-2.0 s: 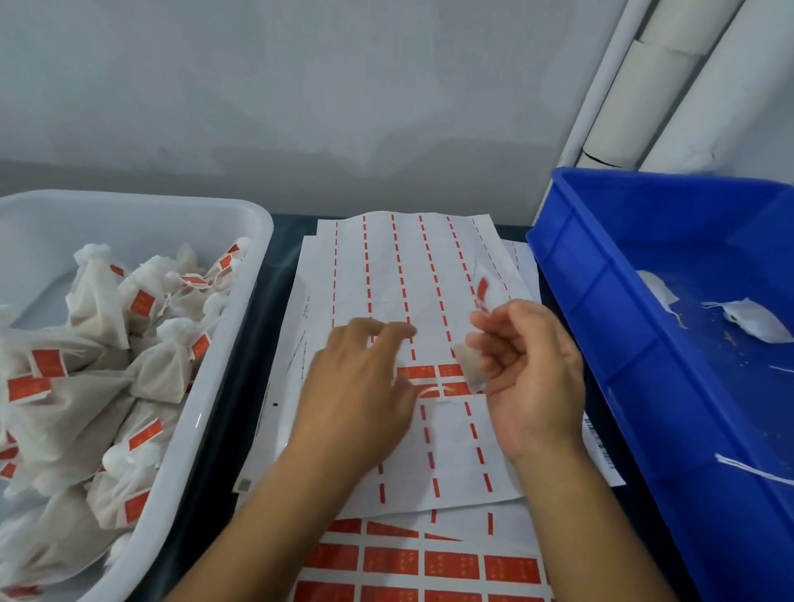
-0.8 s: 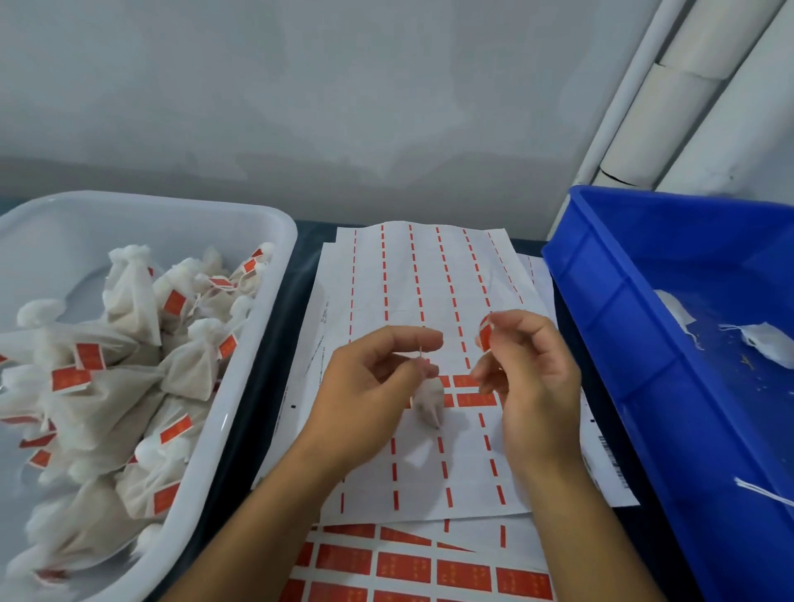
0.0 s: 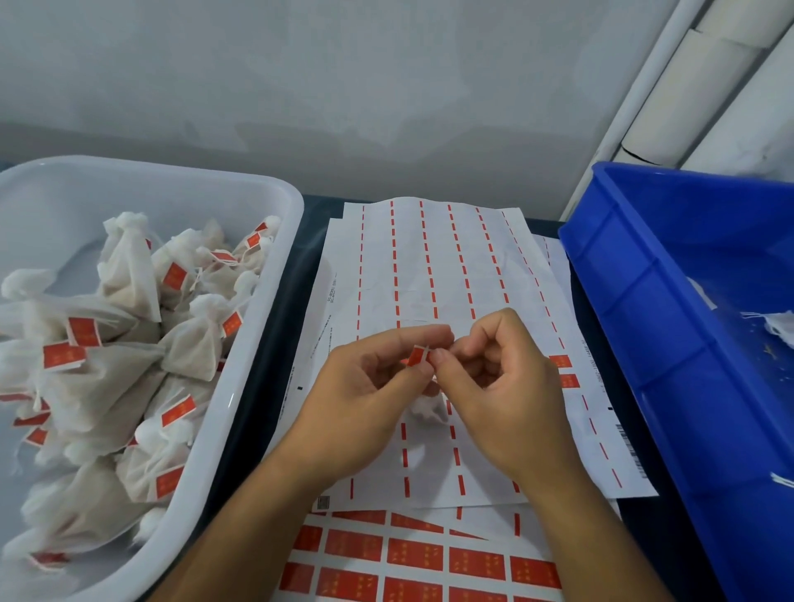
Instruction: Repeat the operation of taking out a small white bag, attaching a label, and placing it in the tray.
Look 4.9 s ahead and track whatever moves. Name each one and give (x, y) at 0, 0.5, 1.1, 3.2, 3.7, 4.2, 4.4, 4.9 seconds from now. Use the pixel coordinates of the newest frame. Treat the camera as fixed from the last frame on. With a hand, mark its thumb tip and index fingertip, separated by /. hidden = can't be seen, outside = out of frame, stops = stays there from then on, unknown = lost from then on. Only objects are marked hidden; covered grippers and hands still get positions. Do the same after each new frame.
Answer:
small white drawstring bag: (429, 407) (429, 406) (415, 382) (324, 359) (57, 421) (90, 517) stops
red sticker label: (418, 356) (411, 355) (438, 335) (282, 253) (185, 393) (75, 552) stops
left hand: (423, 362)/(446, 332) (427, 358)/(422, 293) (446, 375)/(435, 304) (329, 306)/(359, 308) unknown
right hand: (434, 352)/(463, 354) (436, 350)/(432, 330) (458, 331)/(474, 321) (277, 250)/(269, 253) (13, 306)/(20, 321) (384, 75)/(375, 53) (676, 64)/(667, 40) (701, 332)/(720, 300)

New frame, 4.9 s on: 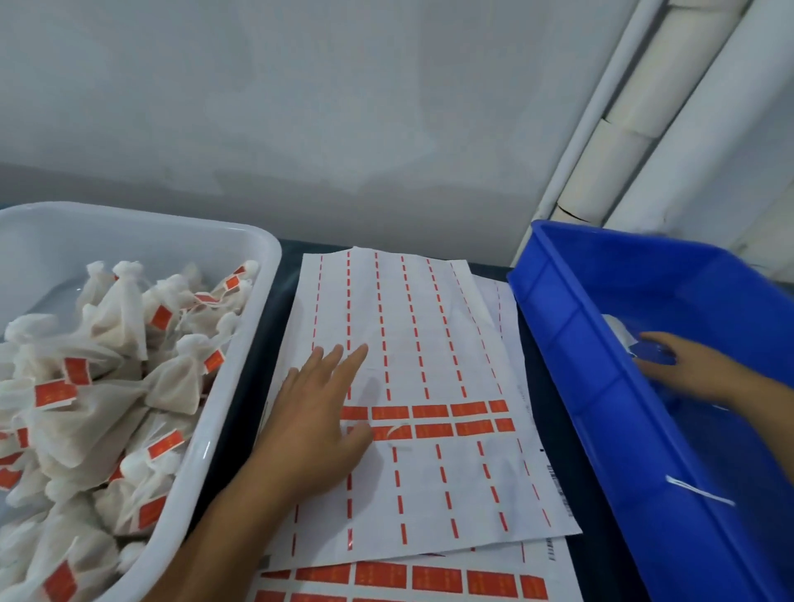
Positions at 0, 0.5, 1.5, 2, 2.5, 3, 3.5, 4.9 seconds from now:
small white drawstring bag: hidden hidden (656, 216) (347, 355) (351, 378) (359, 385) (371, 387) (359, 366)
left hand: (382, 413)/(356, 334) (376, 414)/(349, 342) (363, 381)/(333, 318) (312, 327)/(334, 309) (350, 355)/(334, 330) (362, 354)/(354, 331) (393, 395)/(387, 364) (354, 358)/(389, 373)
right hand: (623, 364)/(638, 337) (592, 336)/(598, 316) (689, 181)/(690, 162) (319, 299)/(327, 296) (377, 355)/(371, 361) (403, 358)/(389, 382) (454, 328)/(438, 335) (367, 399)/(356, 415)

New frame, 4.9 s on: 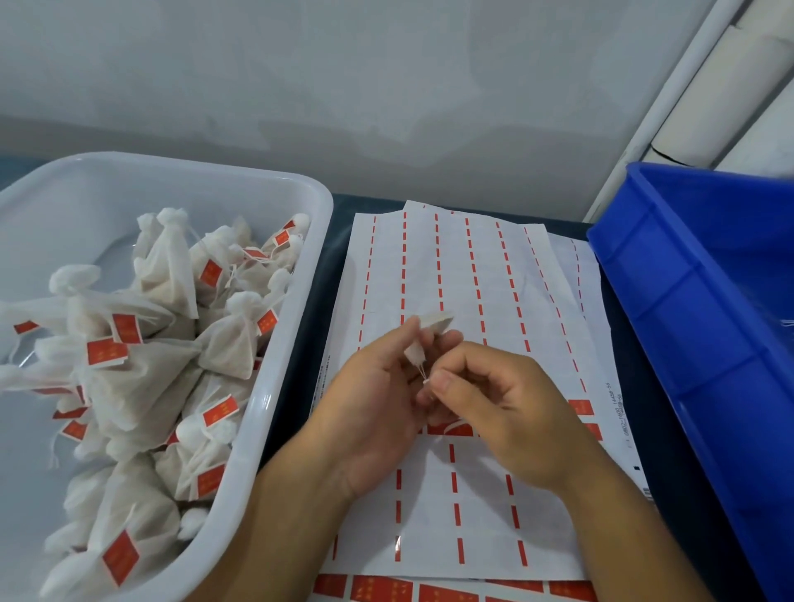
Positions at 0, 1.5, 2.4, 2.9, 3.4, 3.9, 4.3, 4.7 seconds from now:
small white drawstring bag: (427, 333) hidden (464, 385) (475, 382) (483, 348) (482, 372) (488, 385) (487, 379)
left hand: (419, 324)/(461, 342) (468, 372)/(489, 416) (425, 340)/(454, 359) (462, 356)/(479, 374) (483, 373)/(488, 358) (468, 347)/(466, 349) (459, 344)/(463, 365) (462, 348)/(452, 346)
right hand: (438, 372)/(424, 389) (459, 360)/(436, 341) (456, 395)/(437, 354) (466, 366)/(451, 349) (492, 334)/(476, 336) (480, 327)/(460, 340) (476, 341)/(453, 352) (470, 332)/(443, 344)

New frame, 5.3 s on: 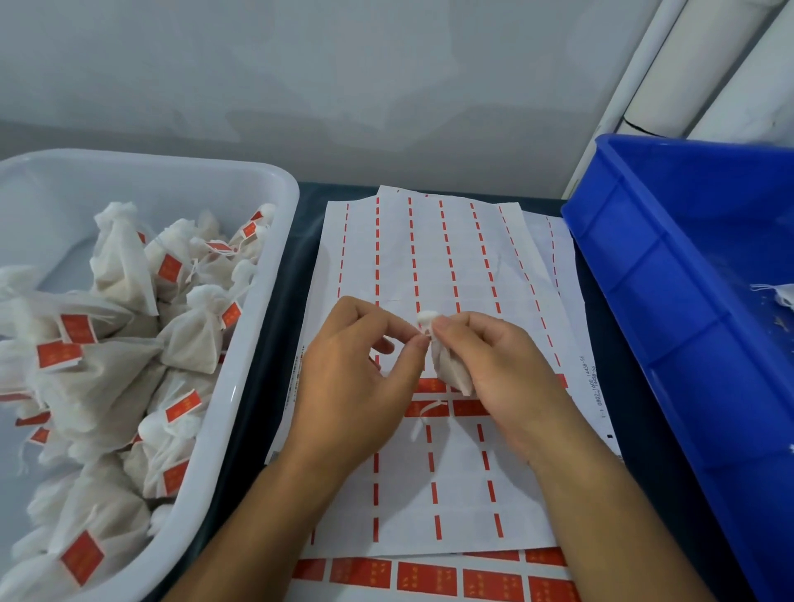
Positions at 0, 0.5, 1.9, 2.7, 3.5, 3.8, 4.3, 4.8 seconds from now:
small white drawstring bag: (448, 356) (443, 344) (485, 330) (495, 330) (492, 343) stops
red sticker label: hidden hidden (390, 412) (409, 422) (405, 398) (402, 396) (403, 403) (405, 404)
white sheet of red labels: (434, 365) (434, 365) (434, 365) (434, 385) (452, 370) stops
left hand: (426, 336)/(422, 347) (382, 328)/(384, 337) (344, 338)/(324, 295) (373, 410)/(305, 328) (391, 407)/(373, 372) (395, 408)/(384, 375) (397, 406)/(393, 378) (400, 406)/(393, 374)
right hand: (435, 316)/(423, 345) (403, 336)/(417, 308) (479, 299)/(499, 289) (477, 317)/(516, 275) (400, 422)/(401, 391) (399, 420)/(401, 391) (401, 425)/(391, 403) (414, 406)/(405, 407)

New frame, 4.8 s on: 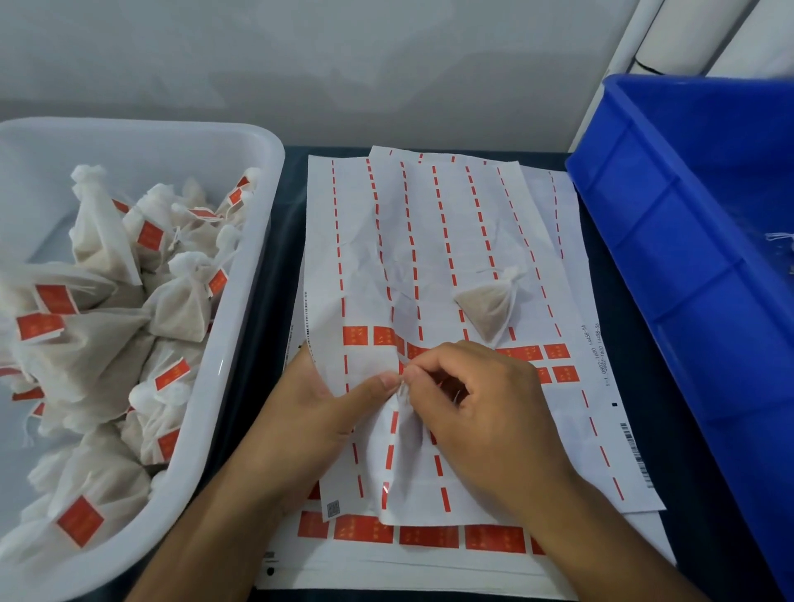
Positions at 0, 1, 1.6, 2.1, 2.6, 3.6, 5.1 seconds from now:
small white drawstring bag: (488, 305) (488, 305) (480, 305) (474, 304) (430, 364) (428, 385) (423, 352)
red sticker label: (403, 369) (525, 268) (595, 253) (535, 253) (488, 267) (419, 316) (443, 284)
left hand: (396, 370)/(388, 338) (430, 351)/(394, 271) (523, 262)/(523, 242) (477, 266)/(485, 248) (426, 320)/(443, 285) (427, 317)/(449, 285) (455, 301)/(447, 283)
right hand: (409, 370)/(402, 371) (562, 262)/(541, 265) (628, 254)/(607, 244) (584, 258)/(560, 266) (488, 264)/(478, 255) (440, 311)/(464, 308) (471, 283)/(486, 285)

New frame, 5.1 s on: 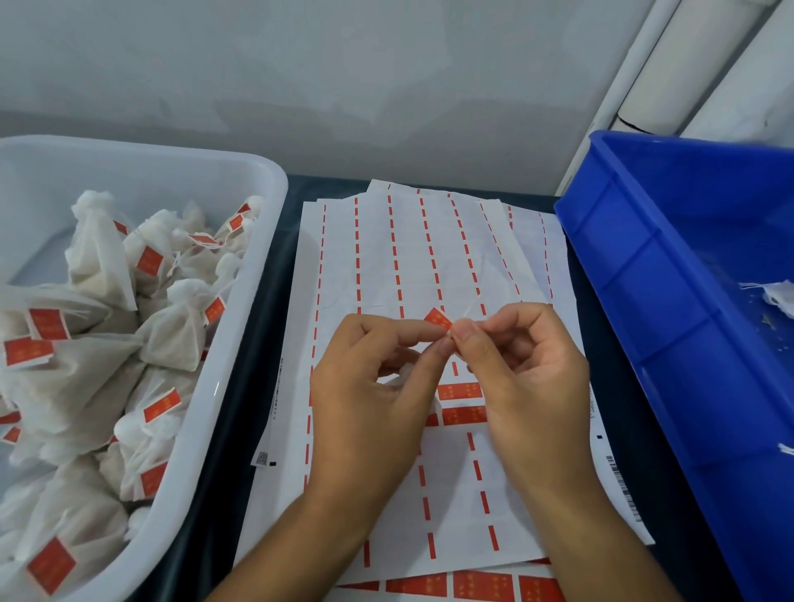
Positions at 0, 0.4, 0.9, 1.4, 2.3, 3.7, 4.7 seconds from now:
small white drawstring bag: (416, 387) (415, 388) (413, 389) (399, 354) (207, 222) stops
red sticker label: (438, 320) (443, 329) (444, 332) (362, 290) (234, 225) stops
small white drawstring bag: hidden hidden hidden hidden hidden (695, 261) (416, 206)
left hand: (451, 340)/(443, 322) (437, 336)/(441, 328) (447, 342)/(436, 335) (449, 355)/(397, 284) (380, 314)/(345, 281) (385, 337)/(364, 300) (373, 300)/(372, 272)
right hand: (467, 324)/(481, 326) (462, 329)/(475, 309) (459, 332)/(443, 318) (413, 277)/(404, 276) (425, 99)/(422, 85) (702, 263)/(695, 283) (438, 149)/(431, 173)

